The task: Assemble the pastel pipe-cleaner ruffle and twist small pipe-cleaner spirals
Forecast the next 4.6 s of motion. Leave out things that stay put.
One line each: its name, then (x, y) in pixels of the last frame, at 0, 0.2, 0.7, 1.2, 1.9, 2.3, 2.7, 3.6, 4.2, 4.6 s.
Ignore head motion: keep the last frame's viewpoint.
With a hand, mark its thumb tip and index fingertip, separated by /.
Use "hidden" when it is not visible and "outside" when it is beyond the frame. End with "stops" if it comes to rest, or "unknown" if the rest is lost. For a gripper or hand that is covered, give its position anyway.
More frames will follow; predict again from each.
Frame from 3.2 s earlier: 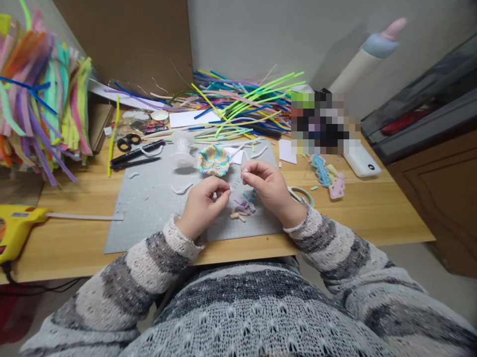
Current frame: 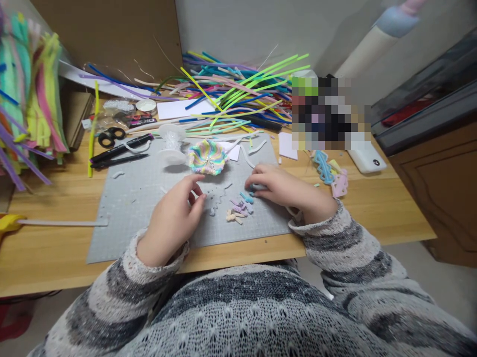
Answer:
light blue pipe-cleaner spiral: (252, 188) (251, 187) (225, 204) (230, 198) (228, 193) (236, 183) (227, 190) (222, 189) stops
left hand: (203, 197)/(205, 178) (203, 195)/(205, 179) (227, 207)/(223, 208) (225, 206)/(225, 210) (221, 200)/(218, 202) (218, 201)/(215, 204) (210, 203)/(208, 207) (203, 206)/(202, 210) (204, 205)/(203, 209) (205, 200)/(204, 203)
right hand: (255, 192)/(249, 191) (252, 190)/(250, 188) (229, 207)/(224, 204) (234, 192)/(233, 189) (233, 190)/(236, 187) (251, 168)/(255, 169) (241, 177)/(244, 178) (242, 175)/(241, 176) (242, 177)/(240, 177) (237, 180)/(233, 173)

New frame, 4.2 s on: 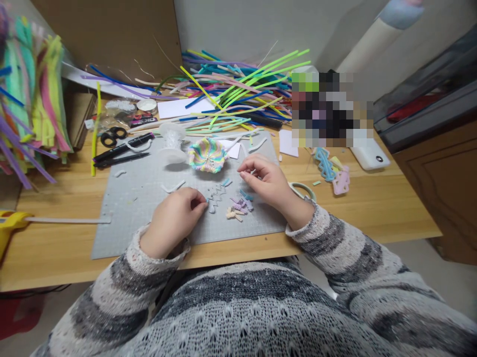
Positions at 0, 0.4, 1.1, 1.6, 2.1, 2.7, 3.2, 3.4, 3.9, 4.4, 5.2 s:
left hand: (204, 203)/(203, 207) (205, 198)/(204, 200) (205, 200)/(204, 203) (205, 202)/(204, 205) (200, 201)/(198, 205) (203, 203)/(201, 207) (206, 204)/(204, 208) (202, 206)/(202, 208) (192, 198)/(197, 197) (192, 192)/(197, 187) (199, 195)/(205, 194)
right hand: (241, 174)/(239, 174) (236, 178)/(232, 171) (238, 178)/(237, 181) (241, 173)/(241, 177) (239, 173)/(234, 171) (231, 183)/(226, 180) (228, 184)/(226, 184) (228, 184)/(226, 184) (240, 176)/(236, 175) (251, 195)/(250, 194) (232, 226)/(231, 216)

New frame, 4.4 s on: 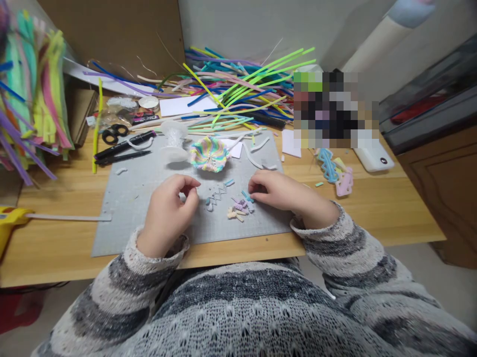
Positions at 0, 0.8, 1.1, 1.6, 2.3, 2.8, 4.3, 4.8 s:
cream pipe-cleaner spiral: (232, 213) (234, 217) (236, 217) (235, 206) (225, 199) (226, 197) (214, 184) (212, 190)
left hand: (193, 192)/(198, 187) (200, 195)/(206, 193) (201, 195)/(207, 193) (225, 210)/(227, 199) (222, 201)/(220, 205) (220, 202)/(219, 205) (198, 191)/(196, 194) (195, 197)/(193, 200)
right hand: (253, 195)/(251, 195) (233, 226)/(232, 216) (238, 217)/(238, 215) (238, 210)/(230, 196) (235, 201)/(231, 201) (233, 196)/(229, 198) (235, 174)/(231, 175) (228, 184)/(226, 183)

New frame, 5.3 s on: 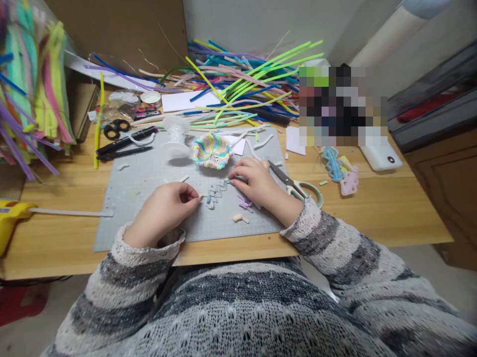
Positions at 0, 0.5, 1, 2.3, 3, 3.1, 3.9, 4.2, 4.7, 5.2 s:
left hand: (200, 200)/(197, 204) (206, 200)/(204, 202) (205, 200)/(203, 205) (205, 202)/(201, 204) (199, 203)/(198, 209) (202, 202)/(200, 209) (196, 199)/(195, 200) (200, 198)/(197, 202) (200, 195)/(198, 195) (202, 195)/(204, 196)

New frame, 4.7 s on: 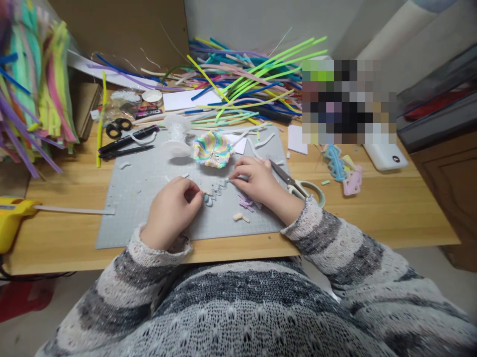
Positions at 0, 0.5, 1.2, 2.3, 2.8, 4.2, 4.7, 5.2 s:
left hand: (201, 193)/(199, 193) (203, 194)/(205, 195) (204, 193)/(207, 194) (210, 188)/(219, 187) (208, 185)/(209, 189) (201, 197)/(204, 198) (201, 194)/(204, 196) (190, 173)/(195, 174)
right hand: (231, 179)/(231, 182) (231, 179)/(231, 182) (231, 179)/(231, 182) (231, 180)/(231, 182) (231, 179)/(231, 182) (231, 180)/(231, 182) (232, 179)/(229, 178) (251, 194)/(253, 195)

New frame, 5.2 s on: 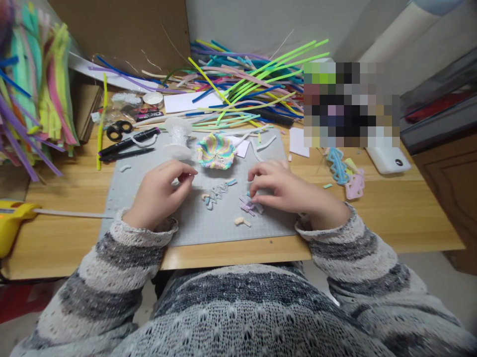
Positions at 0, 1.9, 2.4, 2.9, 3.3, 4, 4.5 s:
purple pipe-cleaner spiral: (245, 203) (210, 175) (216, 183) (221, 193) (226, 197) (227, 192) (225, 185)
left hand: (190, 177)/(195, 177) (212, 185)/(210, 183) (217, 189)/(214, 185) (223, 198)/(217, 193) (225, 200)/(219, 197) (220, 195)/(223, 192) (211, 188)/(212, 191)

